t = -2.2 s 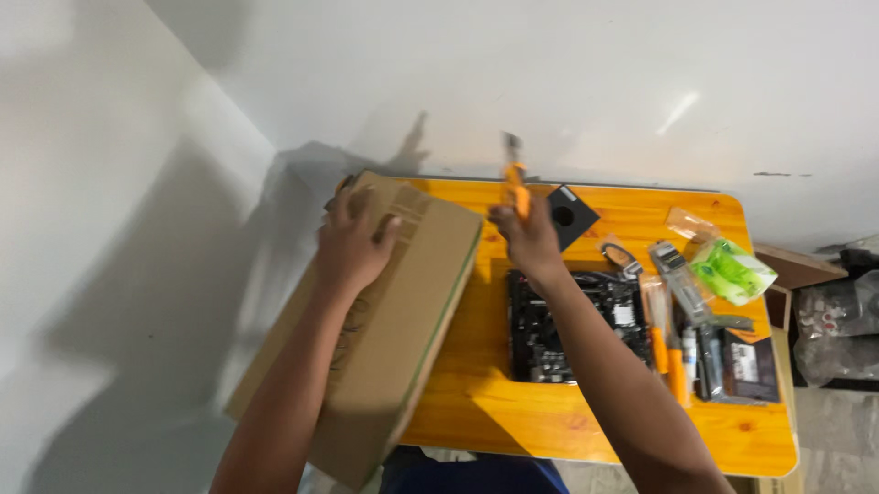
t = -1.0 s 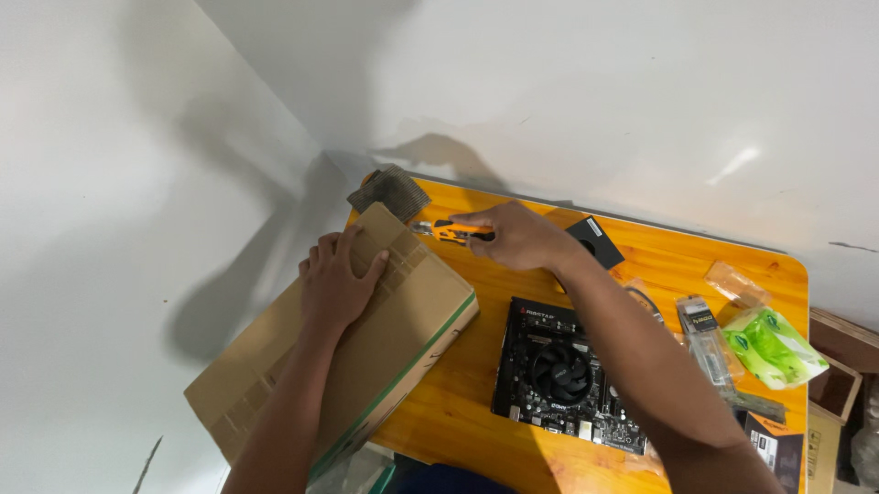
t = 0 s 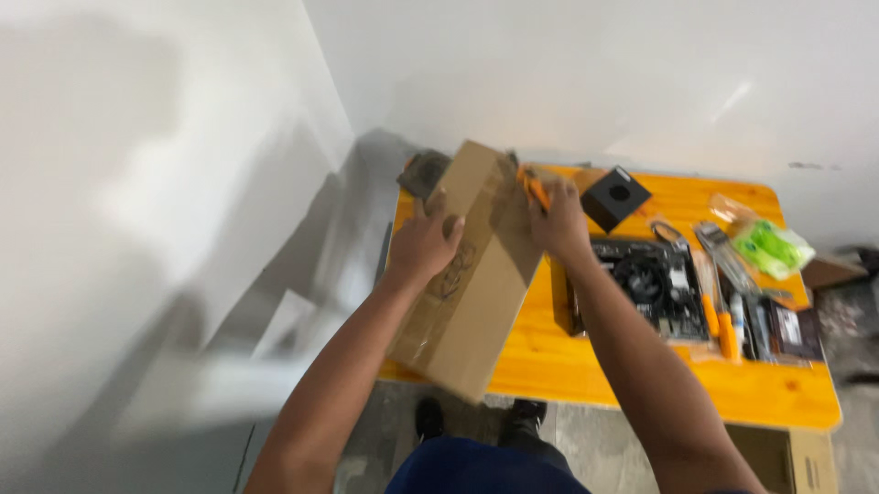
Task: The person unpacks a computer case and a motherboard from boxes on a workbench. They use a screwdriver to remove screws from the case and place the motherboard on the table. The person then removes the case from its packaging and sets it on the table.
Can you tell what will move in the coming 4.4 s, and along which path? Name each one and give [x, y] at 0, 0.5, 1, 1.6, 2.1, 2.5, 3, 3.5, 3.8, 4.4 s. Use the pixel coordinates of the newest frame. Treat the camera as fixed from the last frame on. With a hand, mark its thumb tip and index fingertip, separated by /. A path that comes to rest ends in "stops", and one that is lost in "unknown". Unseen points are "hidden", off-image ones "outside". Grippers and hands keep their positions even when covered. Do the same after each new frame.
brown cardboard computer case box: [467, 268] [497, 255] [495, 251] [495, 248] [496, 250] [494, 248] [508, 273] [515, 283] [512, 277] [500, 270]
orange utility knife: [533, 187] [548, 239] [520, 408] [519, 407] [538, 398] [608, 376] [509, 152] [500, 150] [498, 163] [496, 249]
left hand: [460, 223]/[438, 188] [483, 262]/[477, 226] [523, 317]/[512, 240] [521, 314]/[509, 233] [512, 318]/[510, 238] [491, 268]/[487, 215] [489, 184]/[484, 151] [493, 190]/[488, 156] [487, 183]/[488, 156] [483, 184]/[485, 155]
right hand: [533, 203]/[547, 184] [557, 243]/[562, 217] [559, 402]/[525, 369] [560, 399]/[517, 362] [596, 409]/[546, 364] [618, 386]/[599, 333] [530, 165]/[520, 146] [528, 168]/[519, 148] [526, 185]/[520, 164] [525, 287]/[525, 248]

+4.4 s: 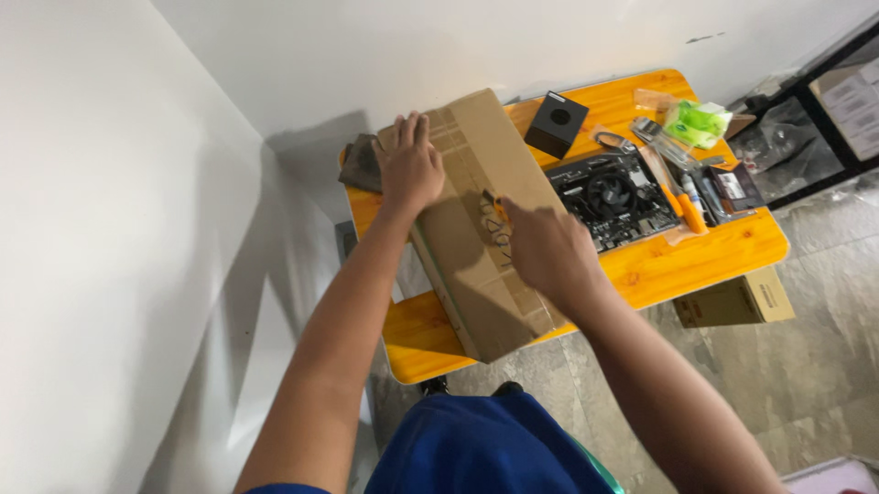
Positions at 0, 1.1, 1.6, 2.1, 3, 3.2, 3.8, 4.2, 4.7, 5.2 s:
brown cardboard computer case box: [478, 226] [475, 223] [466, 231] [438, 229] [406, 250] [409, 252] [441, 235] [444, 226] [451, 218] [466, 222]
orange utility knife: [499, 209] [557, 186] [542, 179] [571, 184] [710, 190] [693, 188] [711, 197] stops
plastic-wrapped black computer case with foam ends: hidden hidden [454, 229] [428, 229] [429, 236] [437, 234] [473, 224] [492, 233] stops
left hand: [431, 148]/[421, 117] [513, 295]/[507, 262] [475, 259]/[426, 283] [389, 245]/[366, 242] [341, 283]/[334, 283] [347, 286]/[340, 279] [394, 248]/[364, 245] [367, 246]/[372, 245] [358, 270]/[370, 258] [409, 182]/[395, 148]
right hand: [524, 234]/[507, 197] [520, 238]/[575, 172] [506, 240]/[550, 171] [528, 205]/[539, 189] [691, 195]/[702, 191] [681, 193]/[695, 188] [520, 219]/[532, 186] [489, 200]/[487, 179] [556, 182]/[541, 187] [487, 285]/[492, 241]

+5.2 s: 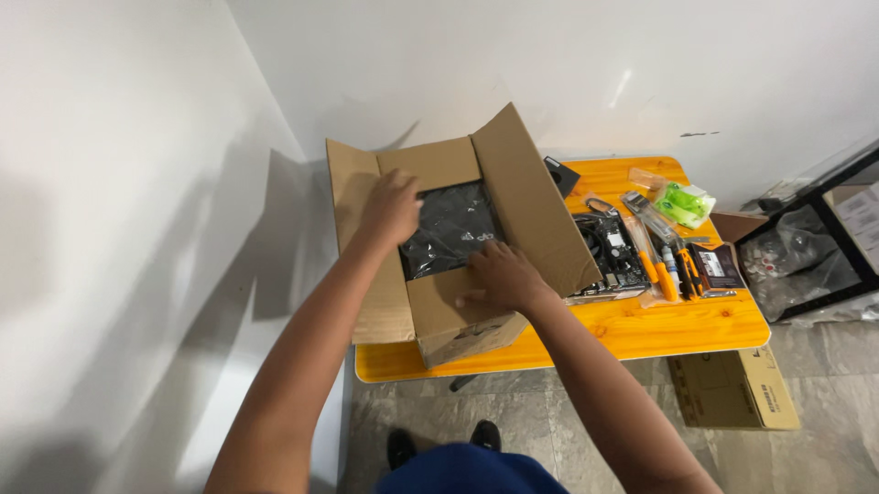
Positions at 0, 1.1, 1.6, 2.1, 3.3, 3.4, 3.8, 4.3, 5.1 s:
brown cardboard computer case box: [456, 244] [458, 265] [449, 272] [427, 280] [439, 234] [431, 237] [482, 227] [482, 229] [478, 245]
plastic-wrapped black computer case with foam ends: [450, 229] [450, 229] [450, 229] [470, 239] [366, 241] hidden hidden hidden hidden
left hand: [416, 205]/[411, 177] [422, 123]/[409, 125] [434, 151]/[412, 157] [453, 154]/[414, 166] [364, 95]/[366, 125] [354, 109]/[362, 139] [333, 143]/[350, 179] [363, 125]/[389, 169] [363, 226]/[382, 241]
right hand: [463, 299]/[475, 265] [500, 383]/[530, 380] [541, 397]/[539, 396] [536, 380]/[505, 372] [505, 366]/[485, 337] [509, 362]/[491, 331] [551, 366]/[561, 342] [531, 362]/[566, 338] [512, 342]/[585, 333]

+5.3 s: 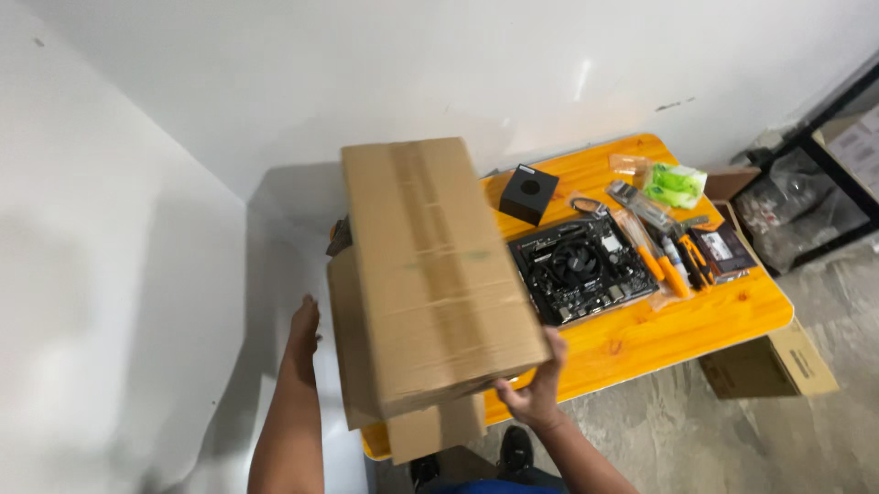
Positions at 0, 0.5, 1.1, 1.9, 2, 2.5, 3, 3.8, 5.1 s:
brown cardboard computer case box: [433, 281] [375, 302] [376, 304] [366, 315] stops
small black cube box: [527, 193] [527, 193] [527, 193] [507, 202] [509, 192] [673, 146] [784, 235] [732, 199] [709, 211]
left hand: [311, 286]/[330, 294] [283, 270]/[329, 264] [288, 288]/[301, 301] [414, 348]/[400, 336] [428, 331]/[409, 318] [593, 225]/[582, 211] [626, 213]/[612, 202] [632, 213]/[617, 199] [514, 275]/[498, 264]
right hand: [496, 378]/[546, 333] [423, 265]/[429, 237] [494, 231]/[486, 222] [514, 232]/[508, 204] [520, 224]/[516, 195] [665, 185]/[684, 154] [772, 251]/[793, 231] [723, 210]/[747, 189] [615, 201]/[612, 187]

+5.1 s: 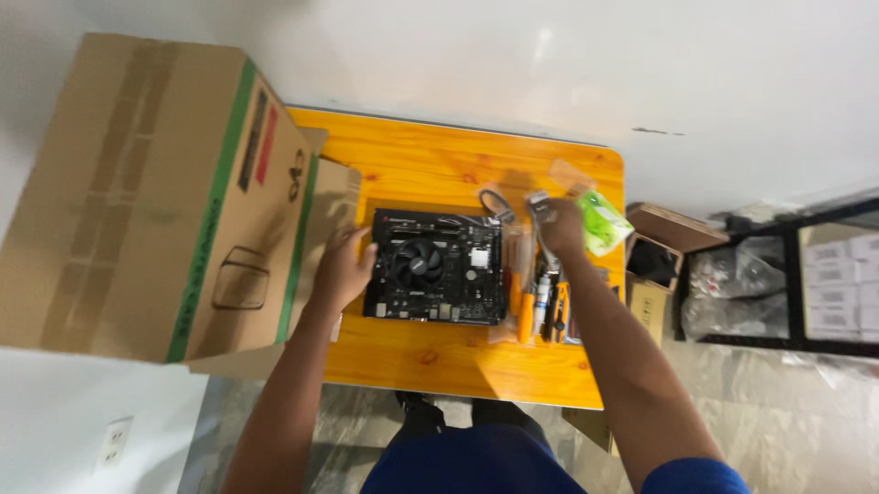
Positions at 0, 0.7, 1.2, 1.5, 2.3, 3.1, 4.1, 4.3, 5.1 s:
black motherboard with fan: [434, 266] [434, 266] [434, 266] [434, 266] [434, 266] [434, 266] [427, 257] [427, 241] [460, 171]
green tissue packet: [603, 222] [601, 207] [622, 193] [622, 193] [590, 201] [583, 186] stops
clear plastic RAM package: [541, 220] [532, 230] [536, 177] [547, 166] [562, 153] stops
left hand: [374, 245]/[366, 226] [413, 253]/[404, 235] [436, 253]/[427, 233] [435, 263]/[426, 239] [456, 250]/[448, 227] [474, 261]/[467, 239] [368, 260]/[360, 266] [366, 245]/[352, 254] [389, 258]/[375, 242]
right hand: [537, 211]/[542, 195] [551, 223]/[565, 198] [524, 207]/[548, 182] [544, 181]/[551, 164] [564, 239]/[565, 204] [551, 347]/[541, 276] [467, 256]/[479, 235] [469, 240]/[477, 216] [481, 178]/[484, 171]

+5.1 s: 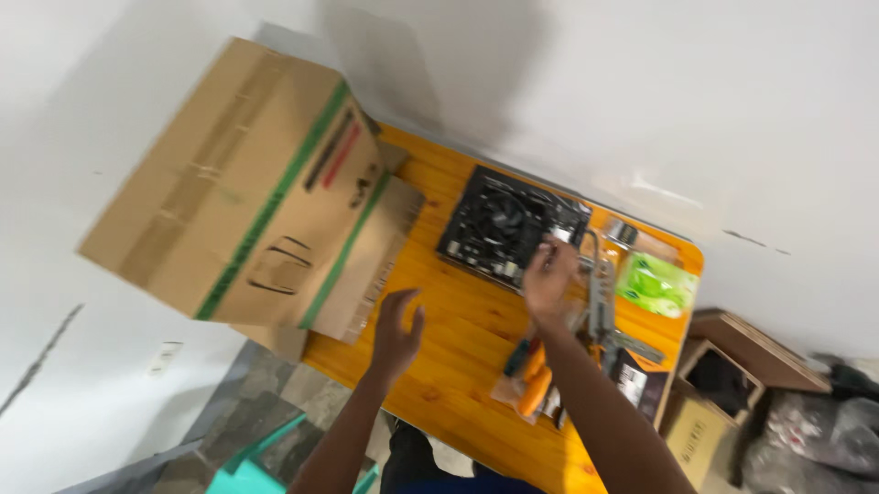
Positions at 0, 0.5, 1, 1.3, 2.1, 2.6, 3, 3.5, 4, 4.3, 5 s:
brown cardboard computer case box: [247, 199] [291, 194] [311, 188] [313, 184] [142, 133] [286, 31] [381, 211] [401, 297] [384, 353] [292, 406] [247, 448]
left hand: [425, 294]/[418, 274] [296, 107]/[285, 79] [191, 216]/[173, 198] [174, 227]/[153, 220] outside outside/[32, 97] [45, 277]/[143, 199] [171, 331]/[236, 282] [161, 434]/[216, 387] outside/[112, 490] outside
right hand: [543, 242]/[549, 236] [328, 108]/[363, 72] [367, 83]/[418, 69] [369, 66]/[389, 62] unknown

